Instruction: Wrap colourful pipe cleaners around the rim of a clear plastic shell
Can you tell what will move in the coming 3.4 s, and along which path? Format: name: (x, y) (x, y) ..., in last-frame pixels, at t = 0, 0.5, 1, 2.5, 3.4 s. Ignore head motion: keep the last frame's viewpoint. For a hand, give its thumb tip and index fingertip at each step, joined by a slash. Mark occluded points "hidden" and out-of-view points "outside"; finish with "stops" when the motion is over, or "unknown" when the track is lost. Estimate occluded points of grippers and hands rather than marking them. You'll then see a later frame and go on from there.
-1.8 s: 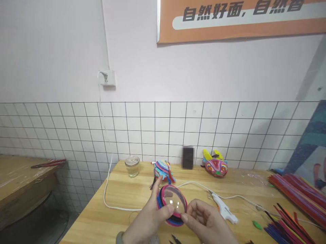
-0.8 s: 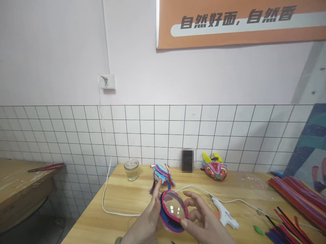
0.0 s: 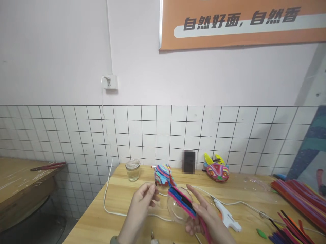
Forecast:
clear plastic shell wrapped with pipe cleaners: (180, 205) (183, 199) (185, 198) (188, 215) (164, 195)
pink pipe cleaner: (190, 205) (187, 201) (188, 201) (195, 219) (166, 219)
left hand: (158, 183)/(160, 189) (166, 192)/(160, 200) (167, 192)/(162, 183) (186, 239)/(173, 198) (154, 198)/(154, 176)
right hand: (189, 197)/(188, 188) (190, 197)/(194, 182) (190, 197)/(197, 181) (192, 231)/(190, 193) (195, 237)/(195, 190)

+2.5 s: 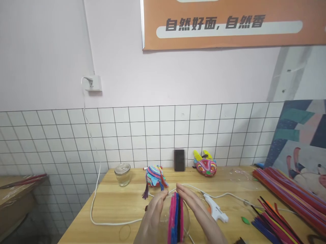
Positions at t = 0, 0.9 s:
clear plastic shell wrapped with pipe cleaners: (175, 217) (151, 200)
pink pipe cleaner: (181, 220) (153, 224)
left hand: (174, 241)/(159, 201) (139, 204)/(142, 180)
right hand: (179, 232)/(176, 193) (180, 239)/(181, 190)

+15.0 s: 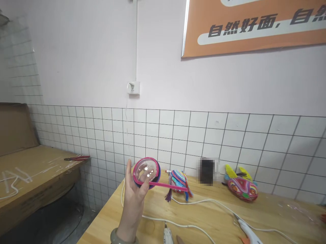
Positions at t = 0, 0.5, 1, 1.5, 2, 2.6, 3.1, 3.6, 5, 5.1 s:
clear plastic shell wrapped with pipe cleaners: (146, 173) (190, 199) (201, 207) (202, 211) (201, 211) (198, 209) (201, 213) (202, 216) (204, 222) (204, 221)
pink pipe cleaner: (153, 184) (199, 221) (218, 232) (220, 231) (218, 232) (214, 228) (218, 232) (220, 232) (223, 232) (224, 232)
left hand: (146, 175)/(129, 161) (192, 206)/(164, 175) (206, 214)/(173, 180) (207, 216)/(173, 180) (212, 223)/(176, 185) (209, 218)/(173, 181) (212, 224)/(179, 181) (215, 230)/(183, 182) (215, 239)/(183, 183) (215, 240)/(185, 184)

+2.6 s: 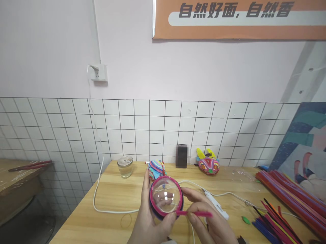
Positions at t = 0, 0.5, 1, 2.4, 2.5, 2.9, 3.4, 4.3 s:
clear plastic shell wrapped with pipe cleaners: (166, 197) (169, 201) (170, 203) (171, 208) (172, 207) (172, 209) (173, 209) (174, 203)
pink pipe cleaner: (179, 212) (182, 215) (185, 214) (187, 213) (188, 213) (186, 211) (186, 209) (183, 206)
left hand: (173, 205)/(146, 174) (176, 210)/(151, 173) (179, 216)/(154, 173) (179, 222)/(155, 174) (179, 223)/(157, 175) (174, 216)/(156, 175) (173, 215)/(157, 176) (162, 208)/(159, 174)
right hand: (189, 212)/(185, 217) (190, 212)/(189, 219) (188, 208)/(188, 214) (189, 207)/(190, 214) (187, 207)/(190, 215) (186, 204)/(190, 212) (185, 204)/(187, 198) (188, 194)/(182, 183)

